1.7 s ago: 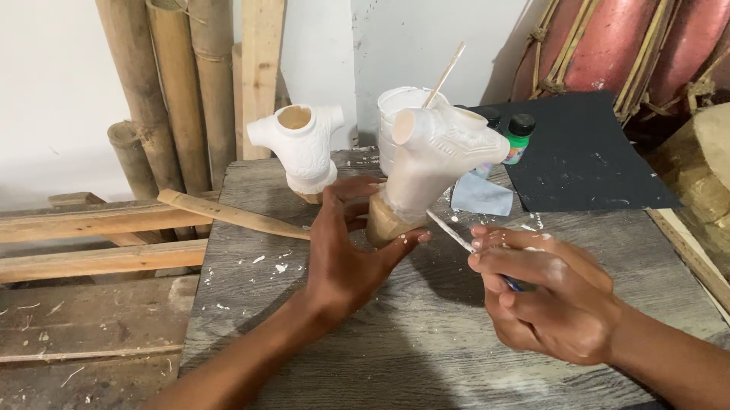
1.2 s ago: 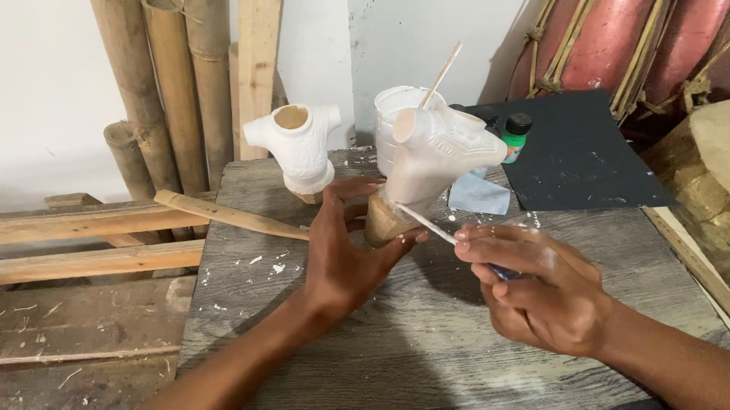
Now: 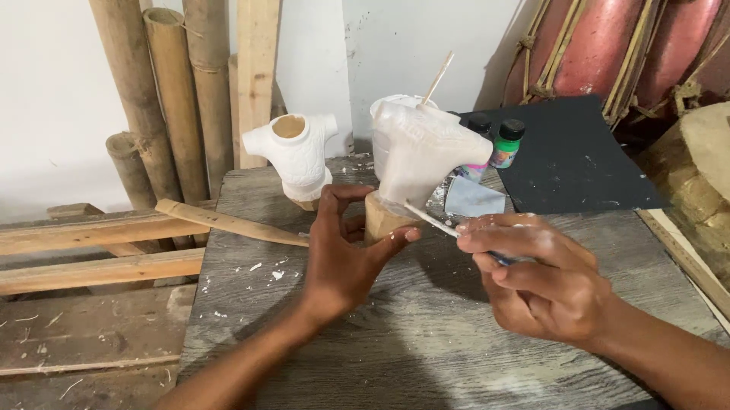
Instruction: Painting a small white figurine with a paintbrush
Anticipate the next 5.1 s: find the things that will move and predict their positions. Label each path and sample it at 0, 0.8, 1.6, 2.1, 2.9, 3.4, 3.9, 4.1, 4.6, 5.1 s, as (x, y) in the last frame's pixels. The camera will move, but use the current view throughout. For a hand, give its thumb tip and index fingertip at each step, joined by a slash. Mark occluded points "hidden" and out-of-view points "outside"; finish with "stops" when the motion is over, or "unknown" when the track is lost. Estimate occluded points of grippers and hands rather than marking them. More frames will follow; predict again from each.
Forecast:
large white torso figurine with wooden base: (415, 163) (410, 173) (411, 179) (410, 180) (410, 180) (411, 178) (414, 181) (414, 182) stops
blue-handled paintbrush: (462, 237) (456, 253) (464, 256) (458, 258) (459, 255) (467, 251) (454, 257) (451, 256) (468, 252) (450, 251)
right hand: (479, 262)/(496, 271) (473, 277)/(477, 292) (489, 289)/(500, 299) (485, 280)/(499, 301) (481, 276)/(506, 300) (493, 280)/(516, 304) (478, 280)/(495, 298) (476, 279)/(497, 300) (494, 277)/(516, 294) (473, 275)/(500, 293)

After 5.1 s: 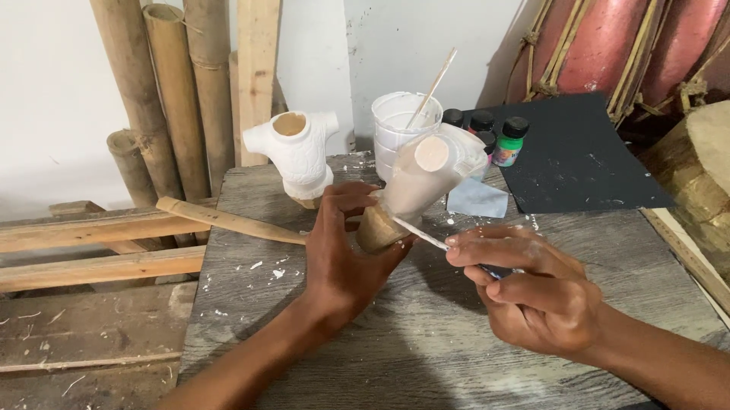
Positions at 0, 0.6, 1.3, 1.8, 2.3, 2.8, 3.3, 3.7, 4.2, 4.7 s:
large white torso figurine with wooden base: (419, 183) (421, 183) (417, 180) (425, 185) (409, 166) (409, 160) (413, 158) (423, 158) (435, 158) (441, 163)
blue-handled paintbrush: (451, 249) (459, 256) (467, 240) (458, 254) (470, 243) (473, 250) stops
left hand: (413, 241)/(368, 199) (413, 239)/(370, 199) (416, 240)/(370, 196) (418, 245)/(374, 201) (411, 234)/(355, 191) (409, 235)/(379, 190) (387, 218)/(378, 186) (356, 205)/(379, 178) (364, 200)/(404, 197) (388, 216)/(395, 180)
right hand: (473, 273)/(501, 292) (491, 282)/(516, 303) (479, 268)/(496, 279) (482, 287)/(477, 297) (490, 275)/(511, 289) (496, 298)/(506, 304) (493, 287)/(511, 301) (502, 305)/(512, 309) (499, 287)/(512, 309) (500, 300)/(515, 306)

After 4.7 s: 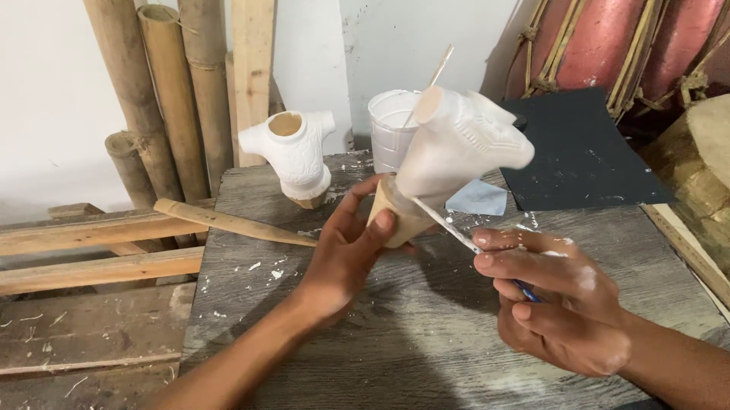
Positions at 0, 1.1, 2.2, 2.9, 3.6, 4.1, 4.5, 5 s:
large white torso figurine with wooden base: (440, 163) (378, 149) (374, 143) (357, 135) (381, 151) (393, 153) stops
blue-handled paintbrush: (478, 251) (560, 116) (444, 56) (481, 75) (506, 169) (505, 199) (496, 201) (510, 199)
left hand: (386, 218)/(393, 180) (393, 219)/(338, 189) (386, 216)/(330, 182) (377, 205)/(357, 163) (401, 220)/(350, 176) (406, 224)/(356, 177) stops
right hand: (500, 301)/(515, 308) (607, 151)/(604, 163) (444, 73)/(431, 82) (491, 62)/(510, 59) (513, 163)/(560, 158) (497, 196)/(557, 199) (488, 201)/(543, 201) (500, 195)/(559, 199)

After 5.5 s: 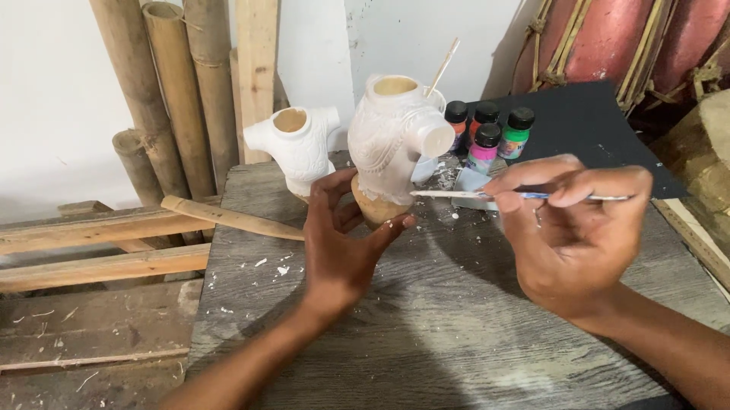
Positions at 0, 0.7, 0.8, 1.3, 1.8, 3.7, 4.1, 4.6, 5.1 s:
large white torso figurine with wooden base: (390, 149) (387, 152) (389, 152) (395, 157) (410, 160) (390, 155) (381, 150) (381, 152) (369, 147)
blue-handled paintbrush: (519, 195) (496, 224) (494, 220) (501, 217) (492, 227) (626, 78) (457, 60) (415, 86) (459, 50)
left hand: (410, 220)/(358, 175) (412, 225)/(355, 186) (414, 224)/(354, 186) (415, 227)/(356, 187) (420, 232)/(361, 188) (413, 224)/(352, 189) (407, 223)/(345, 189) (403, 223)/(344, 188) (398, 217)/(337, 183)
right hand: (507, 195)/(568, 201) (490, 231)/(545, 235) (493, 223)/(554, 230) (494, 221)/(551, 230) (491, 232)/(541, 240) (642, 67)/(620, 65) (437, 81)/(443, 81) (438, 103)/(439, 123) (483, 10)/(471, 24)

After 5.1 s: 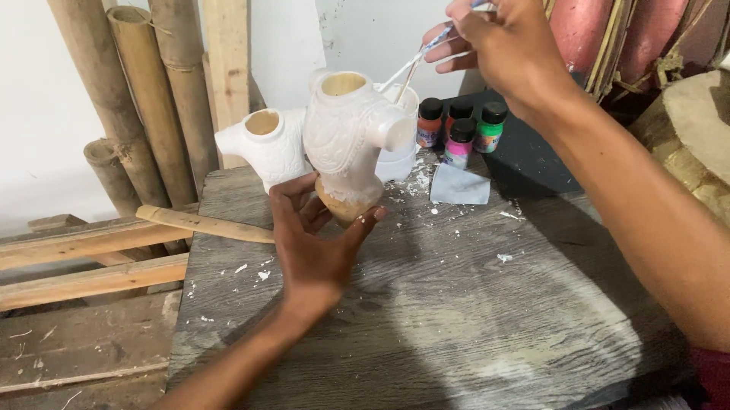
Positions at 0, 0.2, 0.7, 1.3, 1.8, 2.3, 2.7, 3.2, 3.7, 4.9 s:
large white torso figurine with wooden base: (347, 145) (346, 145) (358, 150) (390, 157) (396, 164) (402, 167) (399, 165) (402, 166) (403, 166) (410, 171)
blue-handled paintbrush: (431, 46) (443, 55) (473, 25) (493, 185) (482, 214) (461, 214) (480, 216) (480, 224) (482, 232) (446, 237)
left hand: (379, 213)/(317, 183) (381, 214)/(318, 185) (386, 217)/(322, 189) (398, 229)/(340, 195) (401, 233)/(343, 197) (400, 234)/(347, 198) (399, 231)/(346, 199) (399, 234)/(348, 196) (401, 234)/(346, 196) (407, 238)/(356, 201)
right hand: (453, 6)/(442, 20) (465, 35)/(465, 36) (496, 17)/(497, 18) (506, 180)/(530, 184) (484, 214)/(516, 221) (468, 220)/(492, 222) (489, 217)/(522, 224) (481, 225)/(511, 232) (482, 238)/(506, 244) (462, 250)/(479, 259)

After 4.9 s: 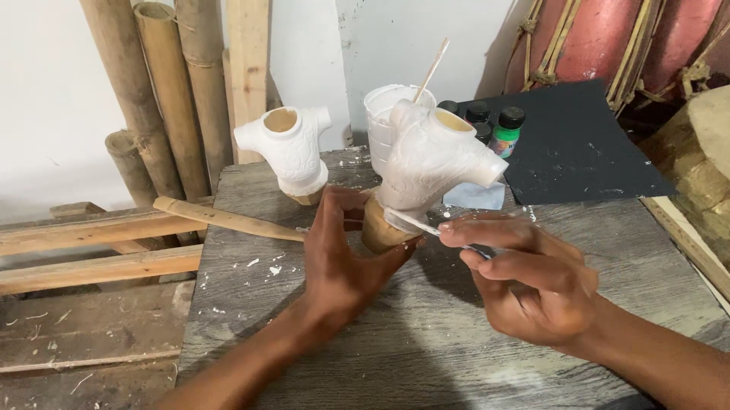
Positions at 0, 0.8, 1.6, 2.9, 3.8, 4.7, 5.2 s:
large white torso figurine with wooden base: (423, 174) (423, 173) (411, 166) (430, 178) (428, 177) (425, 176) (407, 169)
blue-handled paintbrush: (459, 241) (452, 243) (481, 242) (456, 247) (467, 244) (456, 250) (478, 235)
right hand: (473, 256)/(491, 266) (476, 266)/(501, 281) (503, 258)/(526, 274) (477, 274)/(504, 287) (482, 271)/(503, 282) (467, 274)/(502, 291) (495, 255)/(524, 276)

